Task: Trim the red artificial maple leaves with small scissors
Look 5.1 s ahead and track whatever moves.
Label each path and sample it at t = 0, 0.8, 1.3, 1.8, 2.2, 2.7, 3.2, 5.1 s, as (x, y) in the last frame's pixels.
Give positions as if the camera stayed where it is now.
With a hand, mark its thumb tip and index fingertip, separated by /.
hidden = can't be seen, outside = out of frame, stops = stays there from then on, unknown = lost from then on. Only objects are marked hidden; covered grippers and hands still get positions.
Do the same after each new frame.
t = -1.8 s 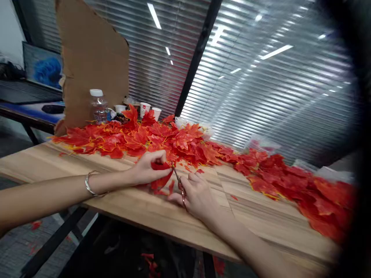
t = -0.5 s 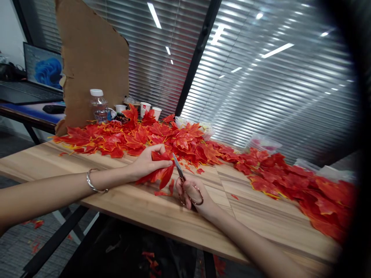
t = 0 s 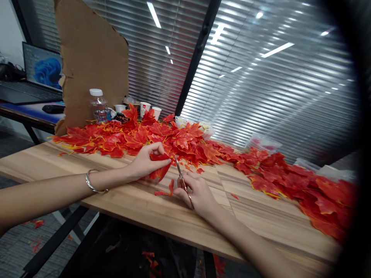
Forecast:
small metal scissors: (182, 179) (182, 178) (182, 178) (185, 174) (187, 178) (186, 177) (194, 171) hidden
red artificial maple leaf: (160, 166) (159, 163) (157, 158) (161, 162) (150, 150) (149, 149) (150, 149) (149, 140)
left hand: (171, 161)/(161, 159) (168, 168)/(165, 165) (167, 169)/(165, 166) (166, 168)/(168, 166) (166, 166)/(172, 165) (166, 166)/(172, 165) (167, 166)/(172, 164) (169, 192)/(185, 185)
right hand: (173, 188)/(181, 190) (174, 190)/(186, 179) (176, 186)/(187, 180) (179, 186)/(186, 191) (178, 193)/(190, 186) (180, 189)/(192, 184) (184, 180)/(196, 186) unknown

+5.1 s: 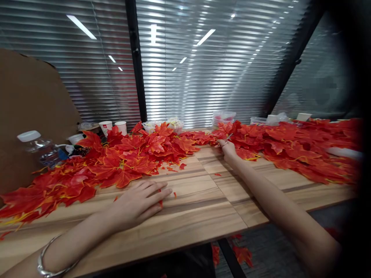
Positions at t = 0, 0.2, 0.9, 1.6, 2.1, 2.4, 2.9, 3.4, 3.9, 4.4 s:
small metal scissors: hidden (205, 141) (198, 147) (199, 150) (180, 170) (180, 167) (181, 155) (176, 161) (176, 164) (176, 164)
red artificial maple leaf: hidden (194, 144) (190, 145) (186, 139) (161, 169) (162, 170) (151, 161) stops
left hand: (160, 207)/(173, 191) (159, 206)/(172, 199) (148, 180)/(160, 173) (148, 176)/(153, 156) (152, 179)/(157, 174) (156, 182)/(145, 189) (148, 170)/(142, 177) (147, 169)/(143, 177) (147, 168)/(145, 175) (149, 170)/(148, 176)

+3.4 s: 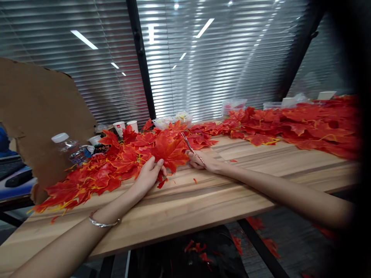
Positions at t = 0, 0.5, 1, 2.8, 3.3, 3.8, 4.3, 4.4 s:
small metal scissors: (191, 150) (191, 152) (191, 153) hidden (173, 160) (176, 158) (172, 162) (172, 162)
red artificial maple leaf: (168, 151) (166, 151) (167, 152) (157, 147) (151, 144) (155, 145) (147, 145) (149, 144)
left hand: (164, 160)/(161, 167) (164, 159)/(162, 165) (166, 160)/(165, 166) (160, 155)/(164, 162) (154, 152)/(152, 159) (159, 154)/(160, 153) (153, 152)/(160, 158) (154, 152)/(161, 158)

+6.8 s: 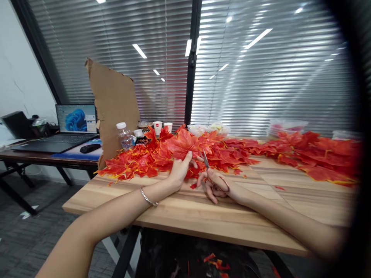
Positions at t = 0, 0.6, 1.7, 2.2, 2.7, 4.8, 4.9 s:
left hand: (192, 152)/(198, 162) (193, 153)/(198, 163) (198, 157)/(201, 167) (193, 153)/(198, 166) (196, 155)/(200, 167) (198, 158)/(196, 175) unknown
right hand: (208, 171)/(198, 185) (208, 174)/(198, 186) (208, 173)/(199, 185) (207, 172)/(202, 189) (209, 171)/(198, 186) (212, 167)/(205, 183) (213, 167)/(206, 183)

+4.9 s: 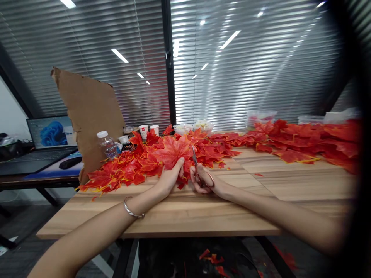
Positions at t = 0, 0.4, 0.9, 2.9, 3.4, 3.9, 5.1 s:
right hand: (198, 165)/(193, 182) (194, 167)/(193, 184) (190, 171)/(196, 186) (194, 167)/(194, 185) (192, 169)/(197, 184) (195, 170)/(193, 189) (192, 170)/(191, 186)

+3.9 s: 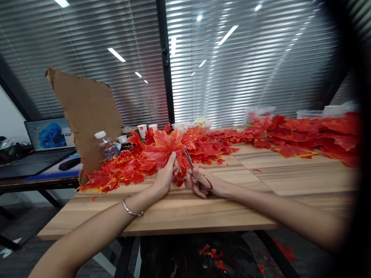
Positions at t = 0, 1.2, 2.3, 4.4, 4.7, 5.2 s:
red artificial maple leaf: (165, 148) (169, 150) (169, 150) hidden (173, 154) (171, 154)

